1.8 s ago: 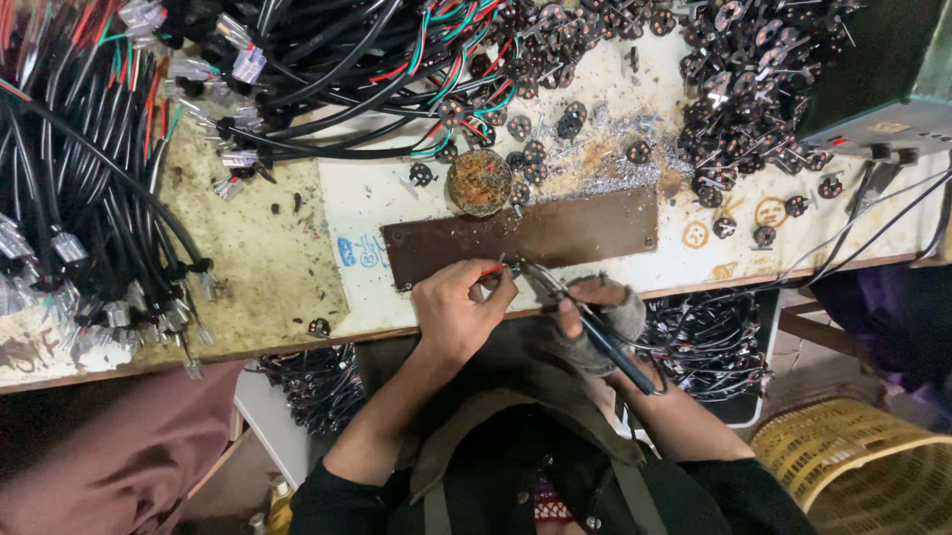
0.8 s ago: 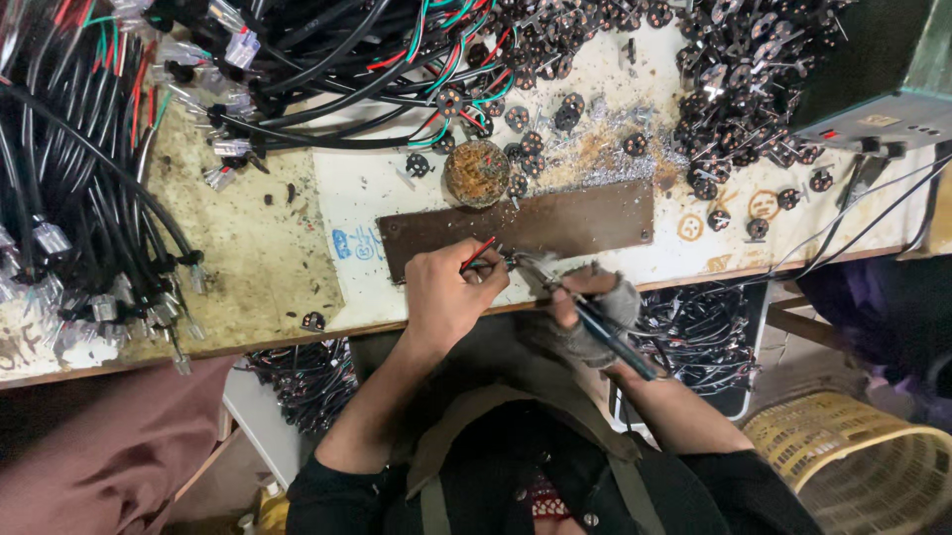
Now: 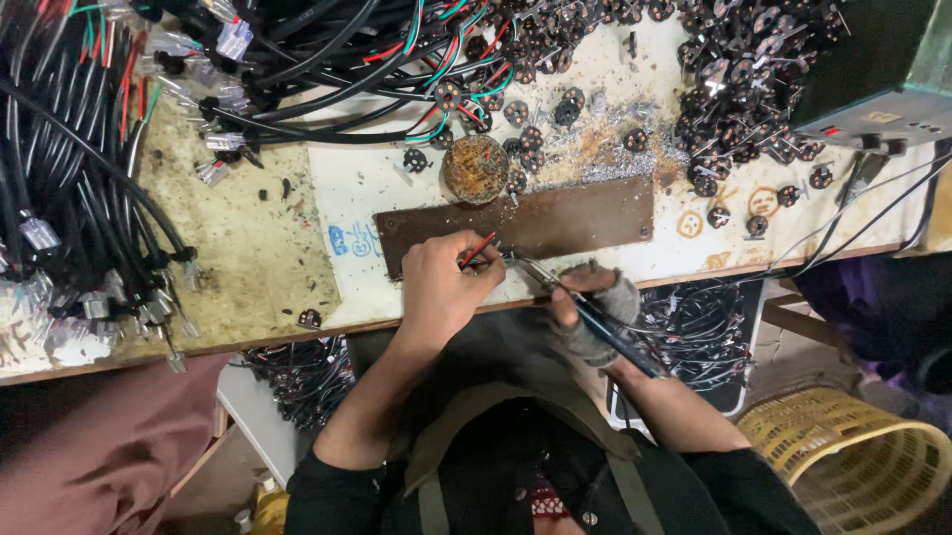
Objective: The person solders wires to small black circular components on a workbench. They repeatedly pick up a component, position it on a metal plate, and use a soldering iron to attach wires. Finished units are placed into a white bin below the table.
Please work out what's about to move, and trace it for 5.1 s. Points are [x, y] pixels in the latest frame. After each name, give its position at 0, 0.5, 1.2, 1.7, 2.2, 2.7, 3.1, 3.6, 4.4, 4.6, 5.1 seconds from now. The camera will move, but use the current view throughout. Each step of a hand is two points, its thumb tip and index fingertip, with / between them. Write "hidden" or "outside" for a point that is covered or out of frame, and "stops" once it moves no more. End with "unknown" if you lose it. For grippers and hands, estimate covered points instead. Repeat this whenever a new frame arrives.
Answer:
blue-handled soldering iron: [591, 317] [573, 329] [592, 313] [568, 316] [553, 319] [533, 255] [561, 261] [580, 278] [574, 264] stops
black cable with red and green wires: [464, 262] [464, 259] [463, 260] [463, 258] [464, 259] [470, 256] [460, 272] [477, 272] [442, 244] [460, 275] [457, 257]
small black circular component: [507, 256] [507, 256] [507, 256] [507, 256] [507, 256] hidden hidden hidden [489, 221] [491, 230] [496, 252]
left hand: [499, 261]/[492, 257] [498, 260]/[490, 257] [497, 263]/[490, 260] [498, 262]/[489, 259] [500, 263]/[490, 260] [491, 250]/[483, 249] [492, 256]/[485, 246] [501, 261]/[500, 249] [477, 219]/[468, 222] [497, 249]/[494, 243] [480, 228]/[474, 233]
right hand: [556, 290]/[564, 286] [546, 296]/[559, 292] [559, 291]/[573, 282] [542, 295]/[553, 284] [536, 315]/[512, 300] [492, 243]/[527, 221] [508, 245]/[546, 228] [526, 249]/[570, 239] [519, 253]/[568, 233] [510, 251]/[557, 231] [513, 255]/[561, 229]

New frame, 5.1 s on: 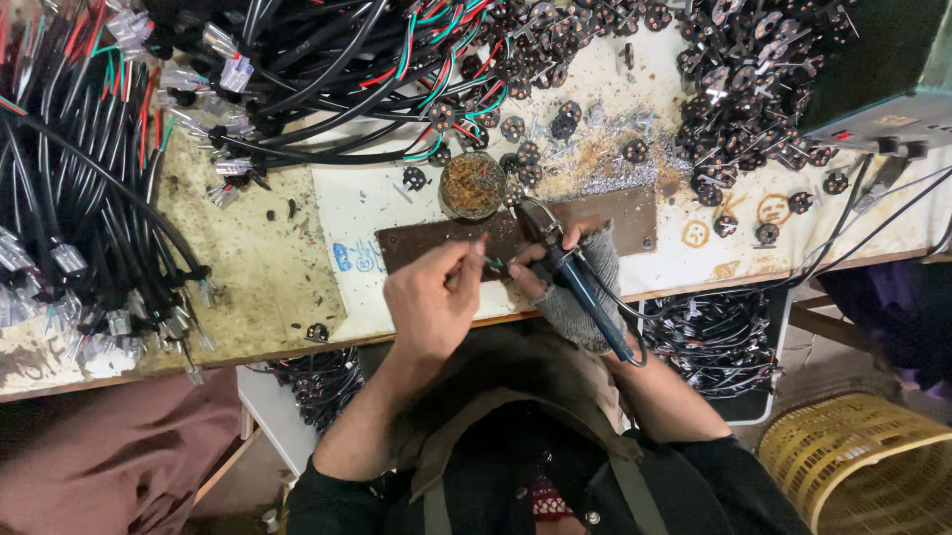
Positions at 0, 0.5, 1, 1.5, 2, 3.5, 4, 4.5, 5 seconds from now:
blue-handled soldering iron: [574, 278] [560, 295] [567, 299] [564, 297] [570, 337] [587, 331] [617, 242] [669, 71] [618, 237]
black cable with red and green wires: [458, 273] [475, 291] [479, 296] [484, 277] stops
small black circular component: [495, 267] [515, 263] [512, 272] [508, 263] stops
left hand: [479, 245]/[474, 250] [494, 265]/[489, 277] [515, 296]/[507, 295] [509, 270]/[494, 275] stops
right hand: [515, 270]/[561, 243] [518, 283]/[555, 259] [523, 282]/[556, 262] [538, 282]/[566, 259] [547, 304]/[555, 303] [554, 305]/[564, 300] [565, 227]/[586, 214] [646, 29]/[680, 11] [560, 243]/[591, 208]

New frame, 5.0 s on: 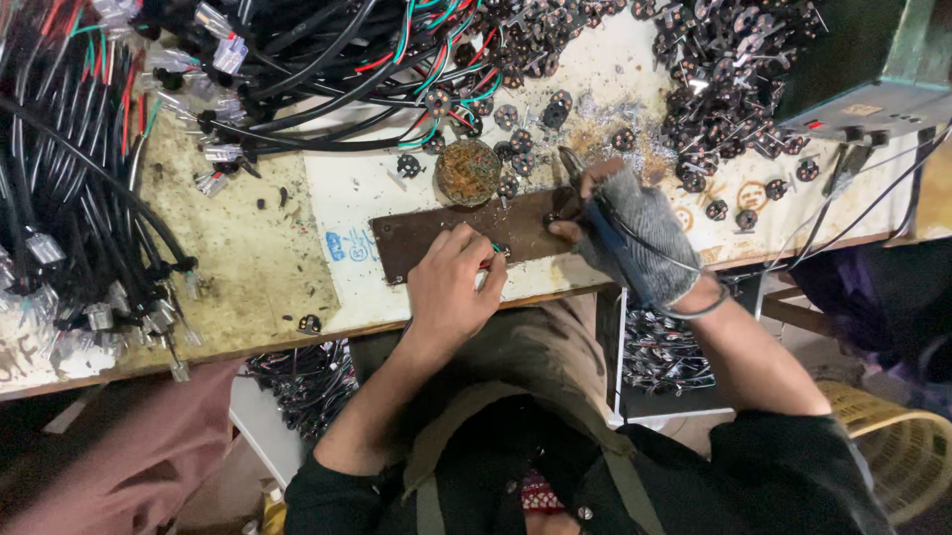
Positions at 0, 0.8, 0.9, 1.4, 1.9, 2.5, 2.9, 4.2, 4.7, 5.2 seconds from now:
blue-handled soldering iron: [607, 226] [567, 266] [569, 266] [571, 266] [561, 280] [584, 261] [577, 269] [549, 275] [569, 325] [573, 317]
black cable with red and green wires: [482, 267] [485, 264] [485, 262] [422, 302] hidden hidden hidden hidden hidden hidden
black cable with red and green wires: [98, 168] [98, 168] [98, 168] [98, 168] [83, 162] [494, 278] [471, 278] [449, 246] [477, 265] [471, 261]
small black circular component: [553, 220] [520, 246] [520, 248] [513, 253] [509, 233] [508, 231] [508, 231] [508, 251] stops
left hand: [501, 260]/[484, 269] [500, 259]/[487, 261] [498, 260]/[485, 263] [458, 280]/[427, 263] [132, 178]/[95, 172] [497, 284]/[492, 300] [497, 260]/[493, 252] [479, 237]/[466, 240] [501, 261]/[492, 257] [501, 259]/[492, 255]
right hand: [550, 234]/[580, 199] [515, 258]/[551, 235] [515, 257]/[553, 233] [518, 256]/[556, 238] [515, 263]/[552, 239] [522, 259]/[569, 230] [523, 258]/[571, 229] [503, 259]/[533, 234] [544, 297]/[553, 289] [547, 296]/[558, 288]

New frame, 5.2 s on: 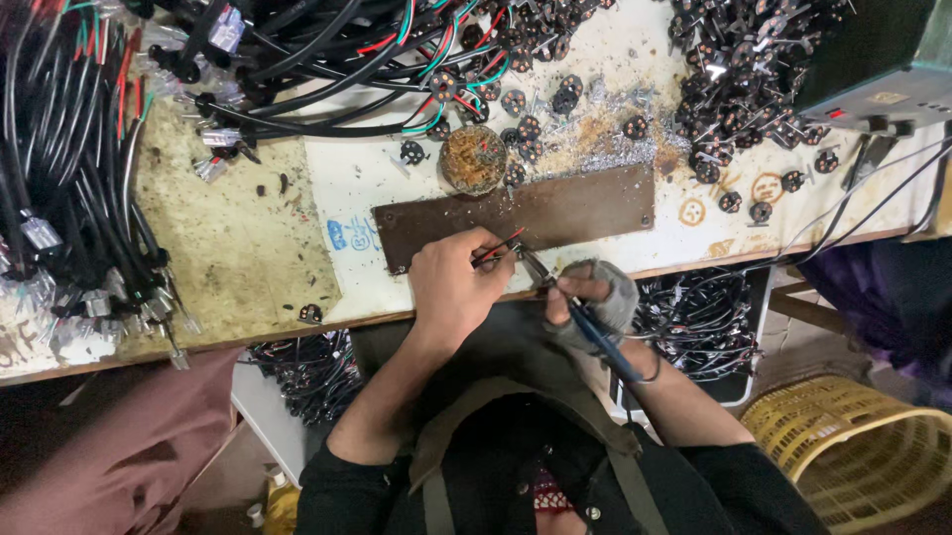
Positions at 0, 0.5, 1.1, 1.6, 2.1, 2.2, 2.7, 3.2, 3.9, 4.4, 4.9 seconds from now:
blue-handled soldering iron: [583, 318] [585, 320] [602, 322] [605, 313] [569, 315] [564, 311] [560, 254] [585, 271] [579, 262] [585, 261] [565, 276]
black cable with red and green wires: [480, 259] [483, 258] [486, 261] [483, 256] [484, 259] [485, 258] [482, 253] [475, 269] [470, 270] [454, 249] [490, 268]
small black circular component: [518, 250] [518, 250] [518, 250] [518, 250] [518, 250] [518, 250] hidden hidden hidden [488, 246] [514, 250]
left hand: [511, 256]/[501, 252] [512, 260]/[501, 255] [512, 262]/[500, 259] [511, 260]/[497, 257] [514, 260]/[500, 256] [515, 259]/[500, 256] [509, 255]/[493, 253] [512, 252]/[502, 243] [500, 259]/[492, 256] [476, 227]/[469, 228] [505, 250]/[496, 254]
right hand: [557, 295]/[569, 288] [560, 292]/[571, 282] [565, 292]/[579, 282] [568, 280]/[586, 270] [544, 303]/[536, 292] [555, 311]/[532, 293] [515, 236]/[545, 219] [531, 248]/[574, 235] [521, 252]/[569, 226] [525, 246]/[572, 226] [562, 243]/[556, 243]

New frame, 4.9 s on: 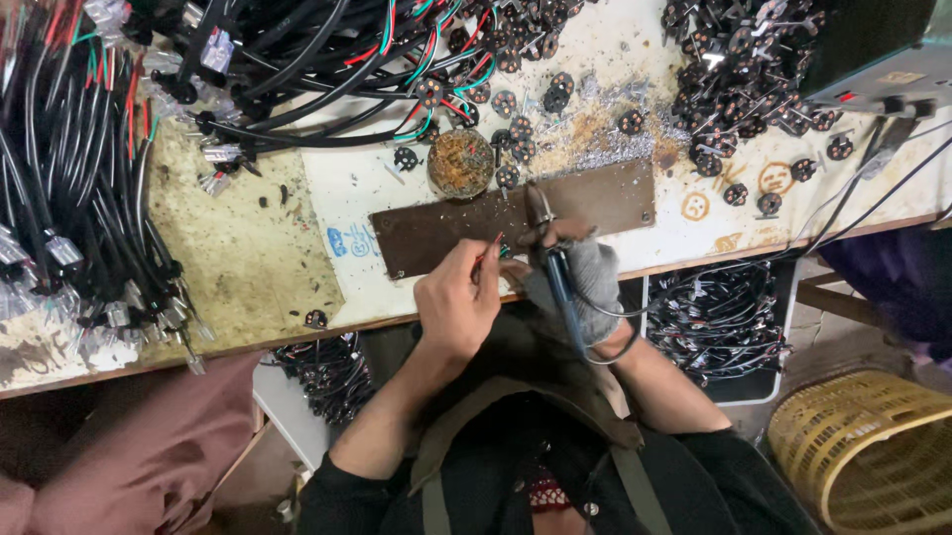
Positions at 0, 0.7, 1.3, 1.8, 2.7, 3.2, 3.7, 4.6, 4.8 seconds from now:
blue-handled soldering iron: [559, 275] [554, 277] [572, 315] [575, 314] [596, 306] [580, 321] [598, 305] [595, 250] [592, 276]
right hand: [554, 243]/[550, 242] [512, 272]/[549, 235] [551, 293]/[563, 286] [540, 290]/[551, 285] [559, 280]/[568, 275] [557, 286]/[568, 285] [557, 277]/[573, 271] [595, 208]/[593, 207] [568, 251]/[578, 235]

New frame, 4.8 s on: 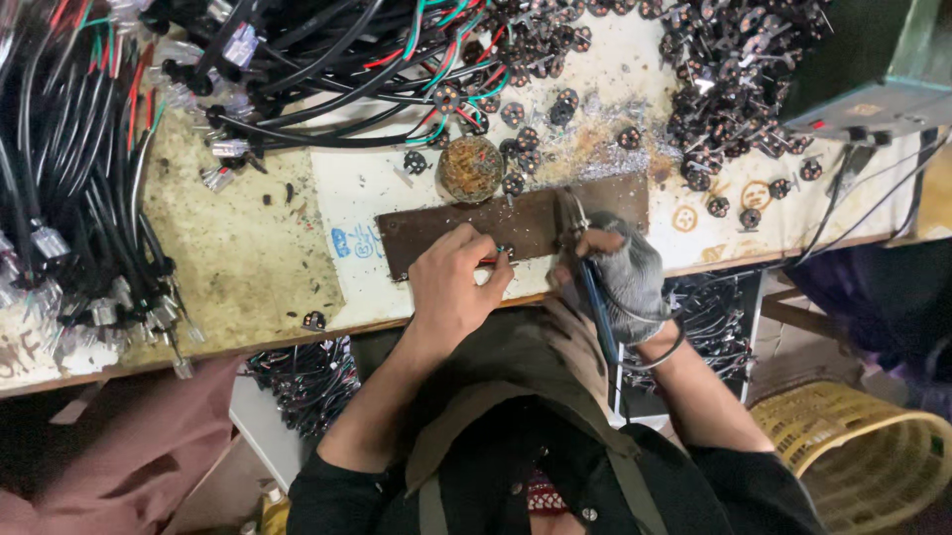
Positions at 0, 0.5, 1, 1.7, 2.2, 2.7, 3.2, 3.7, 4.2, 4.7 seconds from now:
blue-handled soldering iron: [591, 279] [568, 285] [572, 262] [573, 254] [573, 262] [595, 267] [583, 273] [588, 274] [591, 266] [573, 290]
black cable with red and green wires: hidden hidden hidden hidden [96, 228] [371, 310] [492, 282] [477, 280] [425, 242] [468, 277]
small black circular component: hidden [542, 254] [525, 239] [519, 241] stops
left hand: [505, 259]/[488, 269] [507, 258]/[492, 266] [504, 253]/[488, 258] [347, 147]/[291, 100] [137, 254]/[118, 258] [363, 306]/[360, 281] [511, 278]/[505, 275] [501, 269]/[504, 277] [454, 223]/[442, 226] [504, 263]/[494, 259]
right hand: [567, 255]/[577, 239] [575, 237]/[562, 211] [524, 247]/[558, 224] [519, 247]/[559, 224] [521, 247]/[565, 228] [557, 255]/[579, 237] [532, 266]/[569, 243] [522, 270]/[551, 251] [527, 255]/[573, 229] [535, 275]/[567, 247]

